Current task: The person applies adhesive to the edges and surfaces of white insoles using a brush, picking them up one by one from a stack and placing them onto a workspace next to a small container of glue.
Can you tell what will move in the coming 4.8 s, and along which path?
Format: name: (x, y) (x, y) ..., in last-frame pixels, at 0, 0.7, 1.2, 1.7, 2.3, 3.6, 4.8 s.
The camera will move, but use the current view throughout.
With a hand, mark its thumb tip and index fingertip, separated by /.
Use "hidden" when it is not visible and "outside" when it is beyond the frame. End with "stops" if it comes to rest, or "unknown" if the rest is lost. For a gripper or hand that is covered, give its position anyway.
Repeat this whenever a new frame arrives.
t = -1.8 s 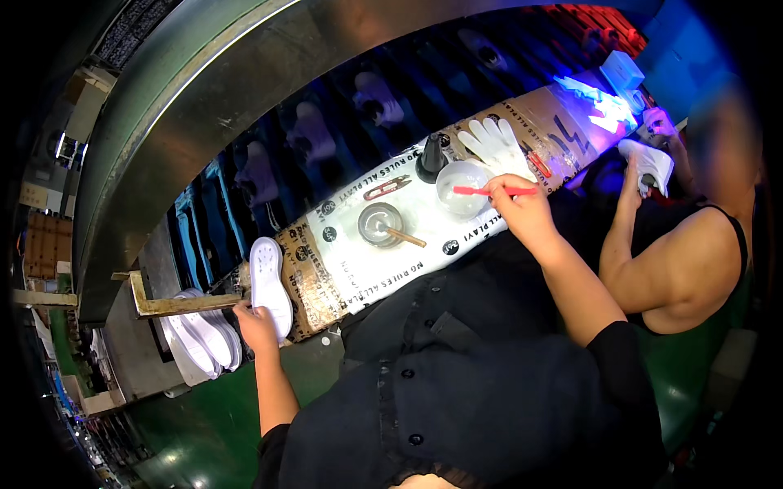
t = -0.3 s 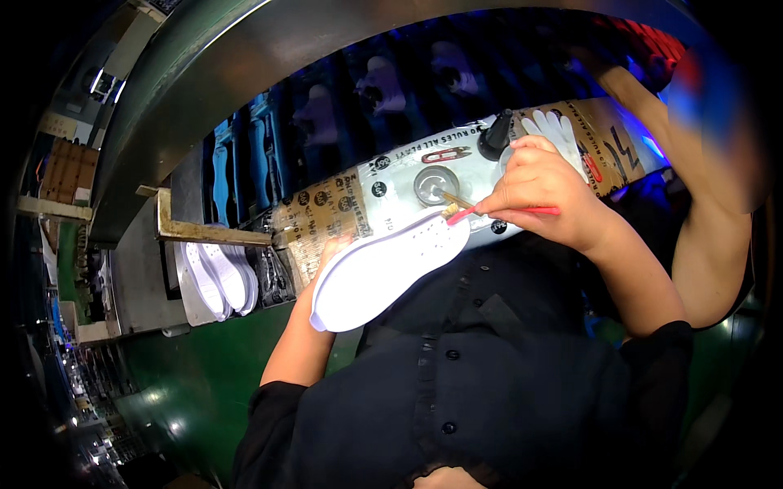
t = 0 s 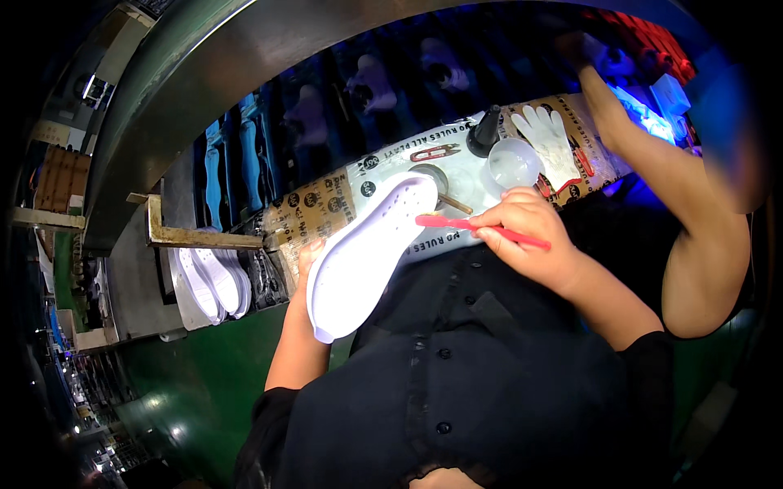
red toothbrush: (483, 230) (579, 176) (630, 230) (570, 181) (531, 177) stops
wooden-handled glue brush: (450, 202) (450, 202) (450, 202) (450, 202) (450, 202) (455, 173) (470, 177)
white insole: (367, 254) (324, 221) hidden hidden hidden hidden hidden
white insole: (220, 280) (220, 280) (220, 280) (220, 280) (220, 280) (281, 257) (293, 249)
left hand: (319, 238)/(373, 233) (267, 201)/(321, 177) unknown
right hand: (484, 238)/(483, 228) (561, 186)/(548, 170) (613, 231)/(603, 223) (565, 179)/(553, 182) (567, 189)/(563, 182) (452, 176)/(446, 169) (464, 173)/(456, 172)

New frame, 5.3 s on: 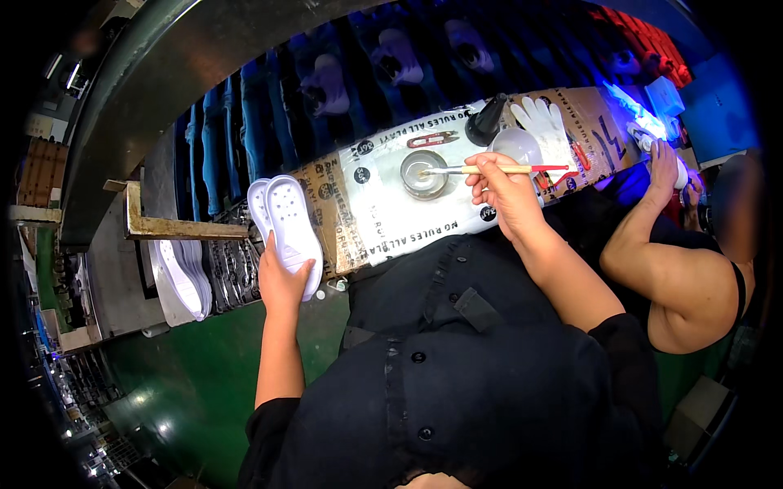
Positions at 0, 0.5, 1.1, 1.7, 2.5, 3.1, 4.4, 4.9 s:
wooden-handled glue brush: (480, 170) (482, 171) (498, 170) (457, 235) (451, 242) (441, 245) (489, 207) (484, 212)
white insole: (295, 235) (343, 311) (323, 251) (282, 192) (294, 193) (301, 213) (337, 151) (337, 151)
white insole: (261, 210) (261, 210) (261, 210) (261, 210) (261, 210) hidden (282, 232) (266, 211)
left hand: (304, 259)/(272, 236) (312, 342)/(331, 301) (313, 266)/(325, 244) (337, 230)/(317, 204) (346, 237)/(336, 215) (350, 238)/(333, 195) (275, 236)/(249, 221) (289, 247)/(280, 229)
right hand: (480, 161)/(468, 165) (492, 157)/(474, 164) (504, 159)/(489, 162) (450, 241)/(445, 234) (441, 241)/(437, 237) (433, 248)/(429, 243) (488, 200)/(479, 204) (481, 204)/(468, 210)

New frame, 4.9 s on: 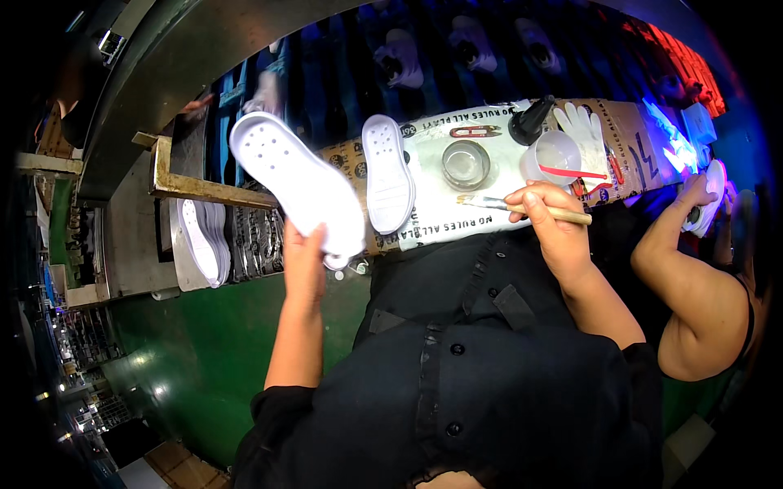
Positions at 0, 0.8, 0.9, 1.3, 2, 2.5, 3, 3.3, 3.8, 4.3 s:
wooden-handled glue brush: (525, 208) (505, 235) (501, 236) (497, 234) (503, 234) (531, 217) (525, 213) (526, 210) (534, 184) (492, 167)
white insole: (300, 183) (331, 151) (329, 152) (316, 178) (310, 180) (370, 150) (389, 159) stops
white insole: (335, 259) (335, 259) (335, 259) (335, 259) (335, 259) (335, 259) (335, 259) (335, 259) (335, 259) (322, 217)
left hand: (320, 222)/(312, 203) (391, 217)/(362, 185) (392, 218)/(361, 186) (395, 220)/(371, 193) (395, 215)/(374, 192) (361, 188)/(358, 179) (375, 180)/(377, 175) (387, 182)/(378, 165) (373, 182)/(355, 165) (324, 244)/(295, 227)
right hand: (524, 200)/(510, 203) (493, 233)/(489, 228) (489, 238)/(486, 233) (487, 236)/(483, 233) (494, 235)/(489, 230) (529, 206)/(519, 213) (524, 203)/(513, 211) (526, 200)/(513, 207) (530, 172)/(518, 178) (480, 165)/(482, 163)

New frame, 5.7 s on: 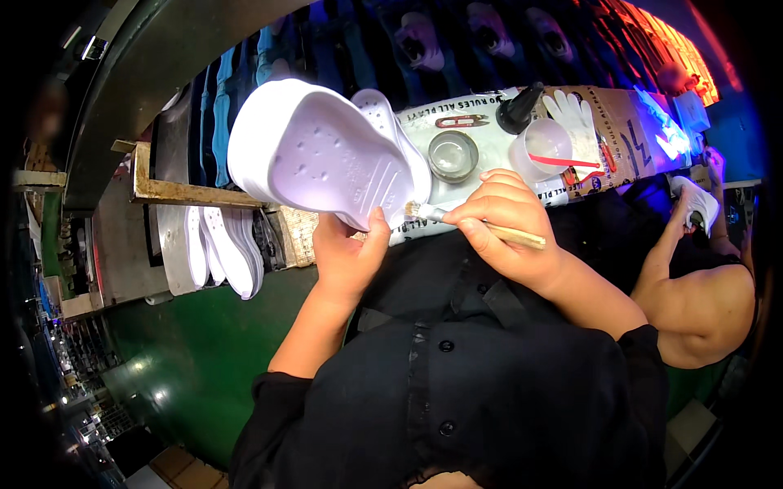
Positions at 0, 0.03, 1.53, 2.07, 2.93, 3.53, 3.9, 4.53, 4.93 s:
wooden-handled glue brush: (476, 225) (473, 224) (476, 224) (511, 212) (521, 195) (489, 159) (500, 154) (512, 182) (467, 226)
white insole: (328, 156) (328, 157) (335, 197) (334, 142) (405, 138) stops
white insole: (232, 252) (232, 252) (232, 252) (232, 252) (232, 252) (232, 252) (251, 249) (280, 178) (289, 162)
left hand: (377, 211)/(356, 185) (377, 211)/(358, 186) (384, 215)/(372, 184) (376, 200)/(355, 173) (278, 224)/(264, 214) (233, 270)/(225, 268) (246, 261)/(243, 258) (334, 223)/(315, 200) (358, 222)/(337, 190)
right hand: (465, 224)/(460, 221) (464, 224)/(459, 221) (468, 222)/(467, 222) (500, 204)/(497, 211) (521, 181)/(511, 190) (478, 156)/(479, 155) (482, 147)/(482, 148) (522, 166)/(498, 175) (454, 226)/(452, 221)

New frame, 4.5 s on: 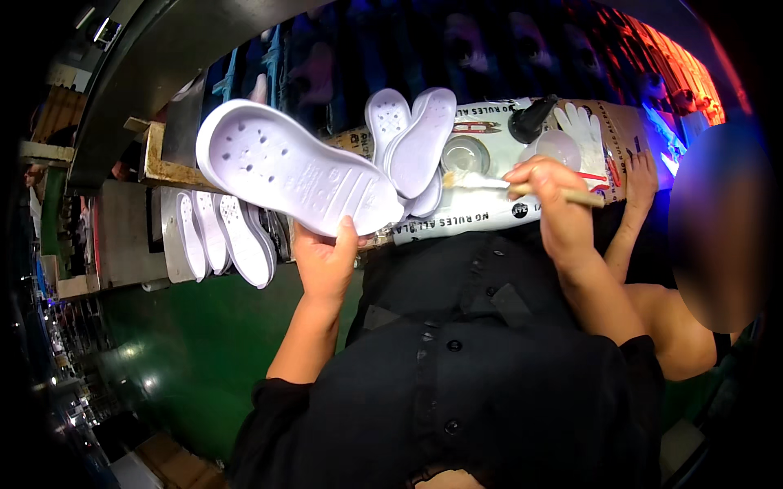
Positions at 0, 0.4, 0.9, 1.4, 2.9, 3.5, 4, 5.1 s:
wooden-handled glue brush: (524, 188) (479, 228) (490, 223) (485, 228) (515, 202) (497, 159) (511, 160) (484, 222)
white insole: (300, 169) (312, 153) (309, 162) (305, 178) (320, 196) (340, 229) stops
white insole: (247, 241) (247, 241) (247, 241) (247, 241) (247, 241) (246, 239) (241, 233) (331, 153)
left hand: (345, 218)/(327, 195) (370, 218)/(351, 186) (372, 221)/(346, 190) (380, 228)/(357, 194) (315, 222)/(303, 211) (242, 252)/(229, 251) (275, 255)/(265, 241) (383, 221)/(364, 191)
right hand: (534, 173)/(510, 181) (467, 227)/(464, 222) (477, 220)/(473, 216) (472, 229)/(466, 226) (513, 188)/(503, 202) (482, 157)/(482, 158) (496, 150)/(493, 155) (469, 221)/(471, 217)

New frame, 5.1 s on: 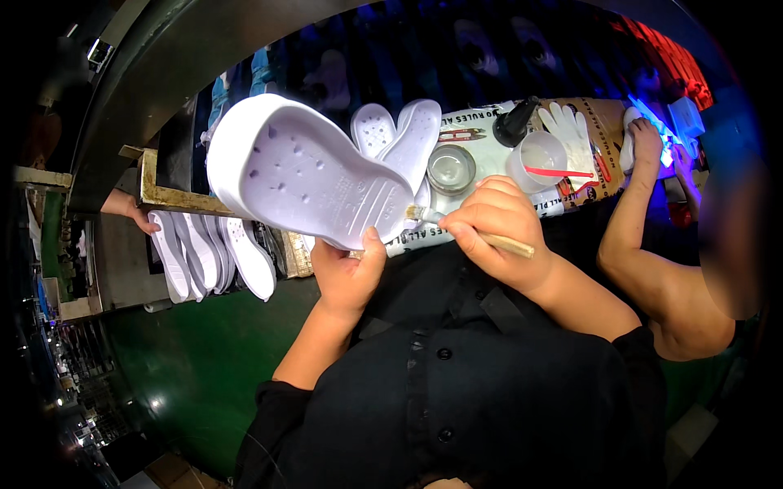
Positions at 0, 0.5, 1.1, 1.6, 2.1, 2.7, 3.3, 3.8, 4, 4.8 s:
wooden-handled glue brush: (470, 230) (484, 233) (484, 231) (501, 217) (498, 215) (502, 165) (490, 167) (490, 227) (472, 238) (464, 238)
white insole: (312, 174) (308, 209) (312, 209) (304, 175) (310, 202) (318, 200) (318, 200) hidden hidden hidden
white insole: (251, 257) (251, 257) (251, 257) (251, 257) (251, 257) (251, 260) (235, 259) (311, 186) (315, 183) (314, 192)
left hand: (373, 233)/(353, 205) (379, 237)/(358, 205) (383, 236)/(349, 198) (365, 231)/(346, 201) (295, 223)/(288, 213) (253, 279)/(248, 277) (259, 274)/(245, 265) (357, 227)/(325, 200) (367, 229)/(334, 198) (371, 234)/(356, 209)
right hand: (455, 229)/(458, 225) (462, 235)/(464, 228) (473, 223)/(468, 231) (488, 202)/(483, 213) (487, 198)/(481, 212) (493, 152)/(486, 159) (480, 158)/(476, 163) (478, 227)/(469, 222) (457, 241)/(453, 233) (451, 240)/(451, 235)

